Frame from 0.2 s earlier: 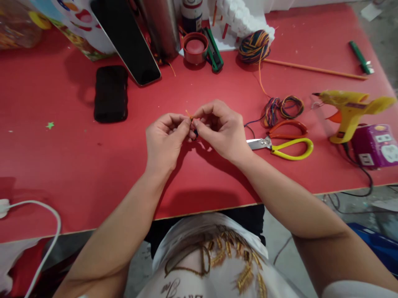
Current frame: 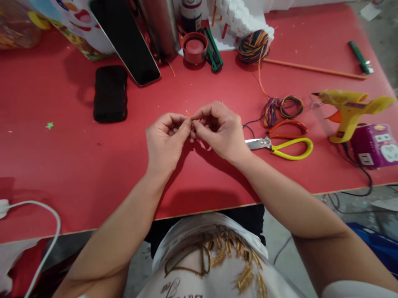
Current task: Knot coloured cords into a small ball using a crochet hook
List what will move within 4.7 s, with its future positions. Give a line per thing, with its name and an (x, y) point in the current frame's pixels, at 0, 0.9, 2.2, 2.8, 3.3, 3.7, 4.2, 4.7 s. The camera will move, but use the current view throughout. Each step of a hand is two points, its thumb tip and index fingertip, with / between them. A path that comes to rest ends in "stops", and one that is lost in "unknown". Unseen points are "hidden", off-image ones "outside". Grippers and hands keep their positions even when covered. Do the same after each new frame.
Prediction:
small knotted multicoloured cord ball: (192, 124) (192, 127) (195, 128) (196, 130) (194, 127) (196, 130) stops

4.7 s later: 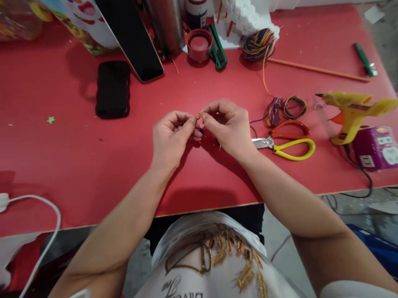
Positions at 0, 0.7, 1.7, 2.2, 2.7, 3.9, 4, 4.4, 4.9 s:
small knotted multicoloured cord ball: (200, 129) (194, 129) (206, 125) (197, 118) (198, 120) (198, 126) stops
left hand: (198, 116)/(194, 120) (191, 120)/(188, 113) (203, 128)/(206, 117) (206, 125)/(199, 118) (201, 124)/(199, 114) (196, 116)/(192, 117) (192, 113)/(189, 116) (197, 113)/(191, 116) (189, 108)/(184, 112)
right hand: (203, 116)/(203, 118) (210, 108)/(211, 110) (213, 99)/(213, 103) (212, 103)/(209, 109) (203, 118)/(203, 121) (199, 120)/(202, 131) (198, 120)/(202, 132) (197, 120)/(198, 130) (199, 121)/(200, 124)

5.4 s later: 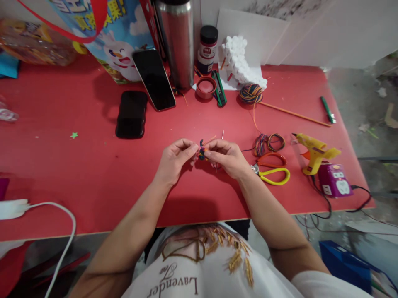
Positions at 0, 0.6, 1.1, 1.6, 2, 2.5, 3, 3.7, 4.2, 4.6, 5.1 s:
left hand: (198, 146)/(195, 148) (199, 147)/(194, 146) (203, 151)/(197, 152) (205, 154)/(198, 153) (201, 149)/(200, 154) (200, 151)/(196, 152) (199, 151)/(195, 152) (201, 153)/(197, 155) (196, 149)/(198, 151) (199, 152)/(198, 153) (206, 157)/(199, 153)

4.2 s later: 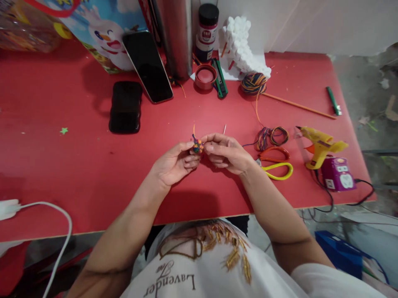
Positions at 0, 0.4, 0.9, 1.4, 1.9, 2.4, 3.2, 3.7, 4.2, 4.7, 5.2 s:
small knotted multicoloured cord ball: (197, 147) (201, 149) (205, 148) (207, 157) (208, 151) (209, 151) (214, 149) (221, 148) (212, 144) (210, 147) (209, 149)
left hand: (197, 144)/(198, 146) (199, 147)/(198, 148) (207, 153)/(200, 148) (209, 157)/(204, 149) (209, 156)/(204, 146) (209, 159)/(205, 141) (210, 163)/(217, 136) (210, 156)/(218, 139) (210, 149)/(207, 135) (211, 152)/(207, 142) (209, 149)/(208, 145)
right hand: (205, 148)/(202, 142) (203, 152)/(204, 147) (207, 150)/(204, 140) (221, 136)/(221, 136) (219, 143)/(211, 123) (223, 136)/(222, 133) (228, 142)/(222, 133) (228, 132)/(223, 123) (218, 137)/(214, 135) (212, 149)/(215, 142) (206, 155)/(213, 149)

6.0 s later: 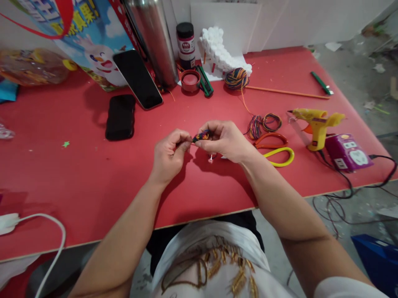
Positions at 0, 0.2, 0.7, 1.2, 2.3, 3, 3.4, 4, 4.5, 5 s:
small knotted multicoloured cord ball: (200, 137) (201, 136) (197, 132) (193, 135) (193, 141) (193, 135) (190, 138) (192, 136) (191, 137) (188, 138)
left hand: (189, 143)/(191, 145) (191, 142)/(191, 144) (192, 139)/(187, 138) (195, 138)/(191, 139) (193, 138)/(189, 140) (195, 138)/(194, 129) (191, 131)/(189, 130) (194, 137)/(194, 134) (191, 136)/(192, 132) (185, 135)/(189, 134)
right hand: (194, 144)/(199, 139) (195, 143)/(200, 138) (196, 139)/(197, 130) (196, 137)/(197, 129) (197, 132)/(199, 132) (194, 127)/(200, 136) (191, 134)/(194, 134) (196, 135)/(197, 135) (195, 136)/(194, 139) (193, 139)/(192, 140)

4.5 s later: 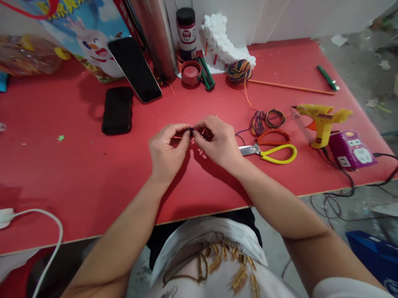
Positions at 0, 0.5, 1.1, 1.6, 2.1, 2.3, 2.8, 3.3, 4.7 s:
left hand: (192, 131)/(193, 126) (185, 130)/(189, 128) (188, 132)/(191, 125) (188, 132)/(192, 130) (191, 133)/(193, 125) (186, 127)/(188, 117) (190, 133)/(183, 119) (190, 131)/(189, 124) (194, 134)/(188, 141)
right hand: (195, 131)/(195, 135) (193, 134)/(192, 135) (194, 133)/(194, 132) (193, 135)/(192, 139) (194, 132)/(193, 135) (202, 126)/(197, 127) (203, 118)/(204, 115) (198, 128)/(202, 128) (197, 140)/(204, 134)

